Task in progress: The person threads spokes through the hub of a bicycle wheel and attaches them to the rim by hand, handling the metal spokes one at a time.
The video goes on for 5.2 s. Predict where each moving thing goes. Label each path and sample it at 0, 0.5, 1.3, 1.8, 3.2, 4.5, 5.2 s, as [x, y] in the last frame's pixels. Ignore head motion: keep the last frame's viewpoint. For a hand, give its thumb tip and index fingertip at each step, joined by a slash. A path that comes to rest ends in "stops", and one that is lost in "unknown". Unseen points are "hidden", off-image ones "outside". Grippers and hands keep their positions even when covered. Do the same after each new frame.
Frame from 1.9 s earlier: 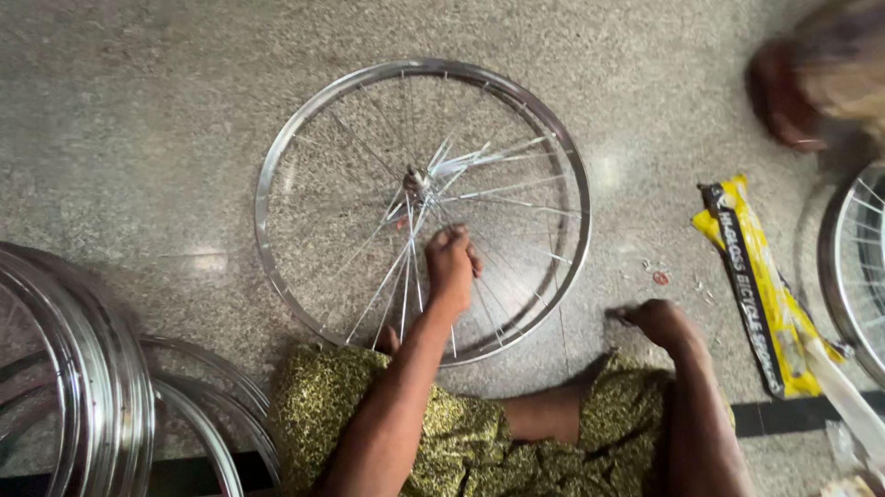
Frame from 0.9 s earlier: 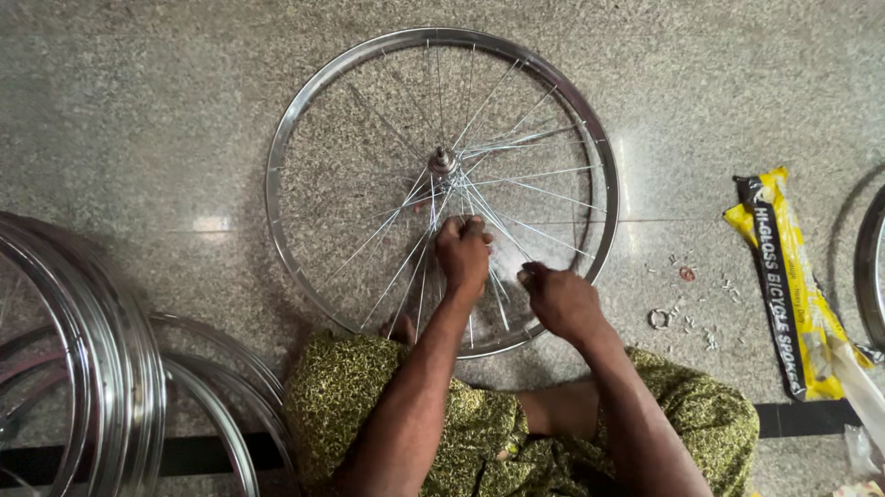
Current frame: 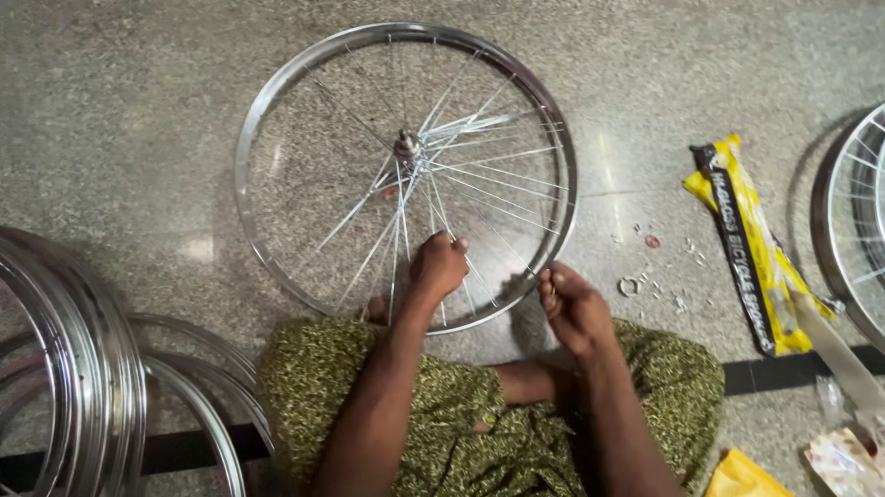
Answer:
partly laced silver bicycle wheel: [407, 175] [426, 170] [422, 168] [421, 168] [434, 173] [426, 182] [420, 177]
left hand: [464, 244]/[455, 255] [480, 293]/[477, 290] [506, 284]/[493, 283] [504, 289]/[491, 288] [524, 292]/[508, 304] [495, 299]/[485, 275] [513, 303]/[514, 300]
right hand: [560, 273]/[548, 266] [551, 312]/[542, 308] [513, 318]/[516, 319] [510, 314]/[525, 314] [523, 311]/[530, 306] [523, 344]/[523, 333] [580, 293]/[575, 281]

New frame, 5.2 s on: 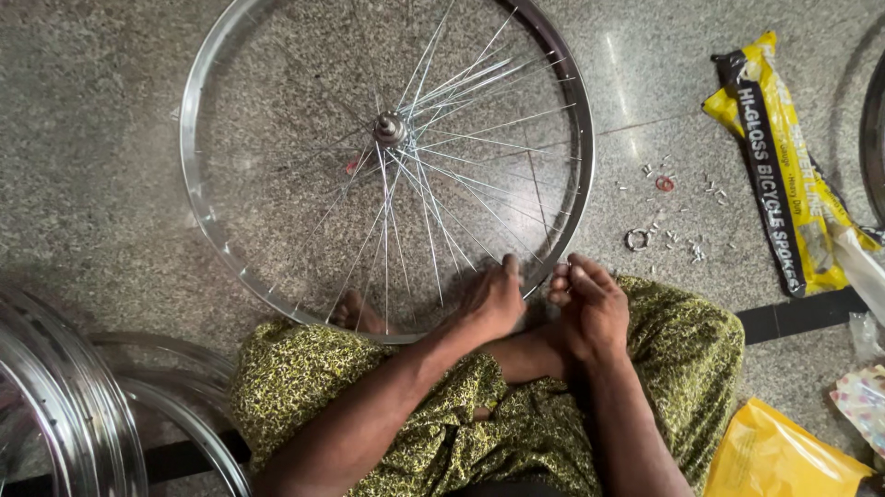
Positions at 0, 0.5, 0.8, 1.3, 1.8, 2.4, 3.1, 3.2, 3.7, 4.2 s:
partly laced silver bicycle wheel: [389, 146] [437, 154] [468, 189] [518, 232] [519, 227] [515, 223] [490, 200] [489, 201] [472, 181] [466, 168]
left hand: [505, 283]/[507, 277] [530, 311]/[527, 320] [569, 329]/[567, 337] [599, 376]/[597, 385] [594, 377]/[593, 384] [595, 375]/[593, 383] [560, 361]/[544, 370] [557, 363]/[545, 369] [546, 362]/[534, 356] [532, 340]/[524, 344]
right hand: [579, 270]/[572, 256] [630, 312]/[632, 287] [611, 375]/[608, 368] [621, 412]/[623, 411] [609, 414]/[613, 417] [610, 405]/[621, 407] [562, 380]/[568, 371] [554, 379]/[561, 369] [546, 366]/[554, 357] [539, 355]/[543, 347]

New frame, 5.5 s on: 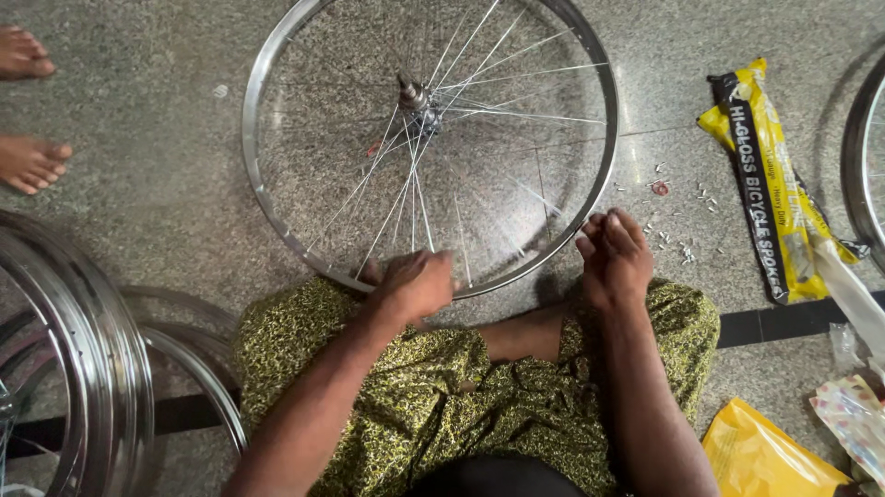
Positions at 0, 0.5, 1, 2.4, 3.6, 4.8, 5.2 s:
left hand: [453, 274]/[439, 260] [454, 117]/[451, 121] [441, 123]/[452, 126] [483, 262]/[473, 259] [511, 258]/[502, 251] stops
right hand: [613, 224]/[609, 211] [595, 212]/[591, 214] [579, 213]/[577, 217] [584, 210]/[580, 213] [517, 286]/[519, 288] [519, 281]/[531, 280] [523, 281]/[533, 277]

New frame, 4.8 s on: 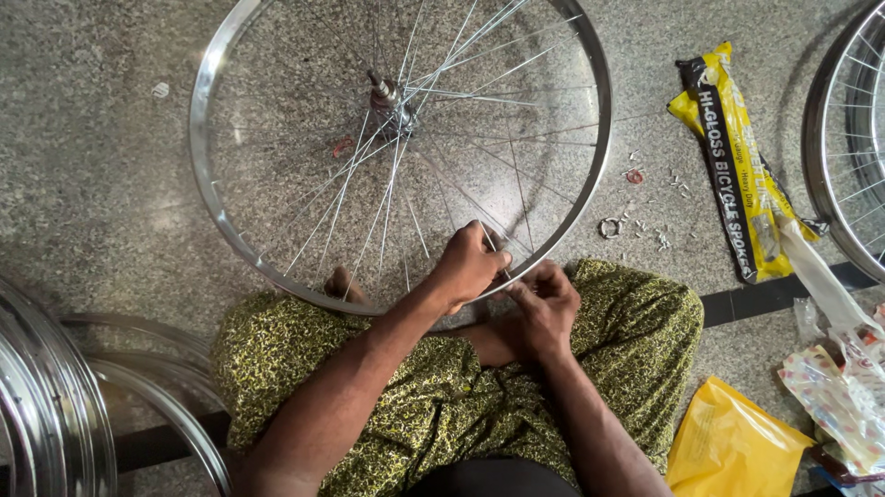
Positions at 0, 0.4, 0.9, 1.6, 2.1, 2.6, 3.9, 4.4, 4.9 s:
partly laced silver bicycle wheel: [400, 128] [408, 125] [410, 120] [407, 113] [405, 120] [410, 114] [385, 109] [406, 114] [407, 121]
left hand: [506, 257]/[497, 251] [505, 263]/[492, 255] [511, 267]/[503, 274] [511, 264]/[498, 273] [509, 262]/[497, 271] [508, 258]/[506, 262] [490, 245]/[487, 248] [503, 253]/[500, 262] [502, 251]/[503, 260]
right hand: [515, 281]/[528, 279] [518, 280]/[529, 276] [520, 279]/[533, 276] [514, 278]/[528, 276] [511, 279]/[526, 279] [513, 280]/[527, 279] [556, 257]/[543, 239] [570, 247]/[561, 244] [564, 269]/[558, 255]

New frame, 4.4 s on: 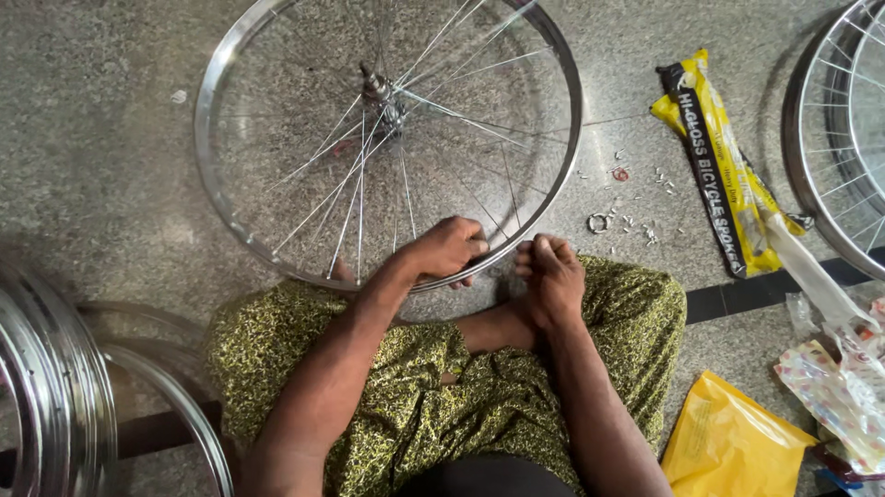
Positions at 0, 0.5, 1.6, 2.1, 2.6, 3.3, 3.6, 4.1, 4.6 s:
right hand: [546, 239]/[539, 236] [539, 257]/[534, 245] [501, 269]/[502, 274] [499, 266]/[507, 268] [496, 266]/[499, 263] [501, 263]/[505, 257] [501, 268]/[505, 267] stops

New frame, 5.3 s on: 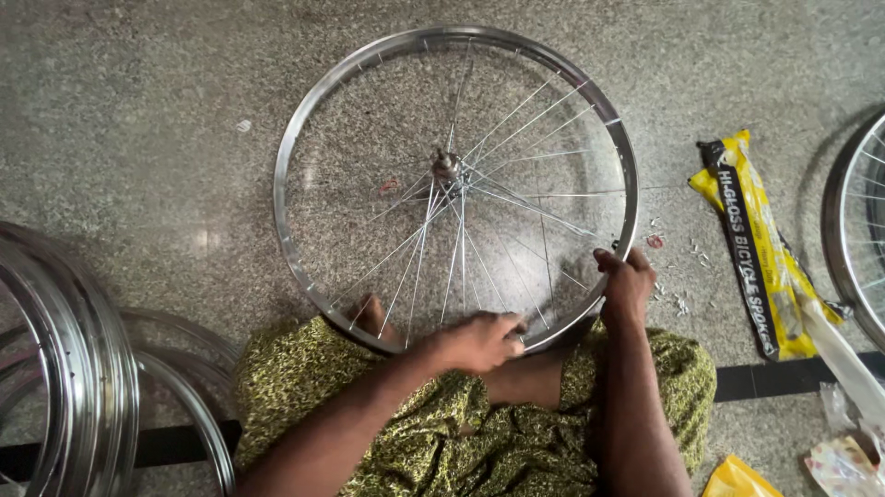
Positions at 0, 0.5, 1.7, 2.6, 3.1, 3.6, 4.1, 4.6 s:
partly laced silver bicycle wheel: [455, 191] [455, 176] [442, 167] [442, 170] [442, 175] [438, 166] [444, 167] [440, 180]
left hand: [512, 333]/[511, 325] [339, 36]/[335, 25] [329, 8]/[340, 16] [325, 18]/[338, 22] [339, 37]/[337, 22] [340, 38]/[337, 31] [347, 32]/[345, 26] [300, 92]/[302, 87]

